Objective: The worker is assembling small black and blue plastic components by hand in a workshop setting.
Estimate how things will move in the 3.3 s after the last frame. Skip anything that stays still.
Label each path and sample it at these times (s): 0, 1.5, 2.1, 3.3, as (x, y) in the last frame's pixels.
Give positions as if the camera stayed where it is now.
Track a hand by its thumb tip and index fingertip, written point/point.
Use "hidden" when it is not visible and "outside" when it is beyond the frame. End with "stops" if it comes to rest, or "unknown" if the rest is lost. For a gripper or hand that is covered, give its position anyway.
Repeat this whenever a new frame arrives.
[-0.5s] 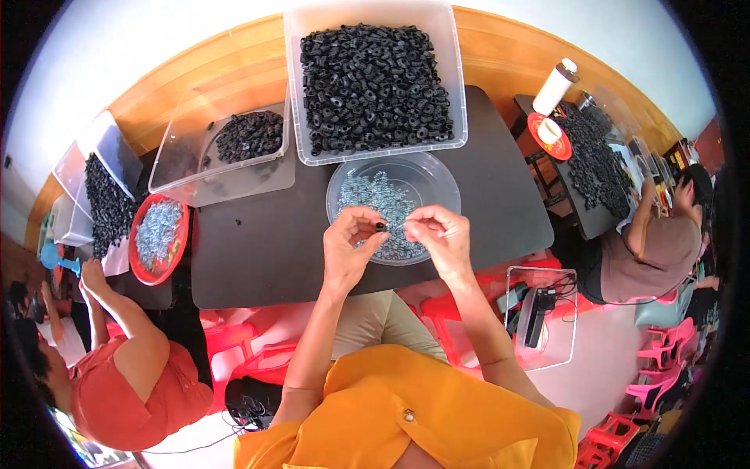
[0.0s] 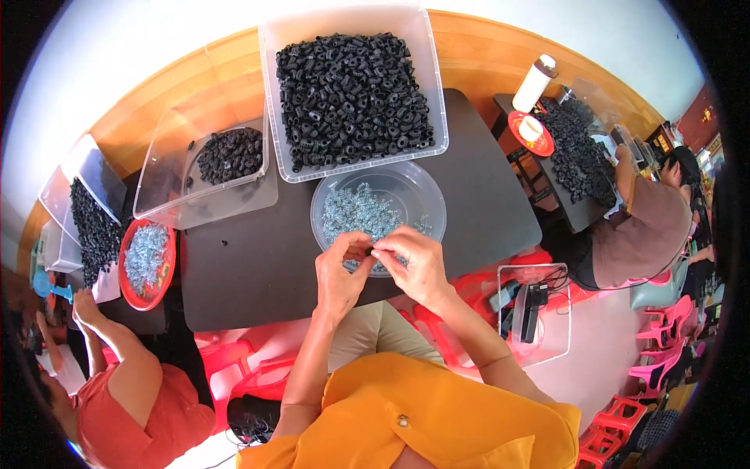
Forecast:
small black plastic part: (369, 250) (350, 255) (355, 255) (372, 263)
small black plastic part: hidden (390, 124) (369, 232) (379, 261)
left hand: (372, 257)/(366, 237) (354, 263)/(349, 247) (360, 264)/(355, 246) (374, 270)/(369, 256)
right hand: (379, 253)/(381, 246) (399, 129)/(389, 123) (376, 232)/(366, 226) (388, 259)/(381, 254)

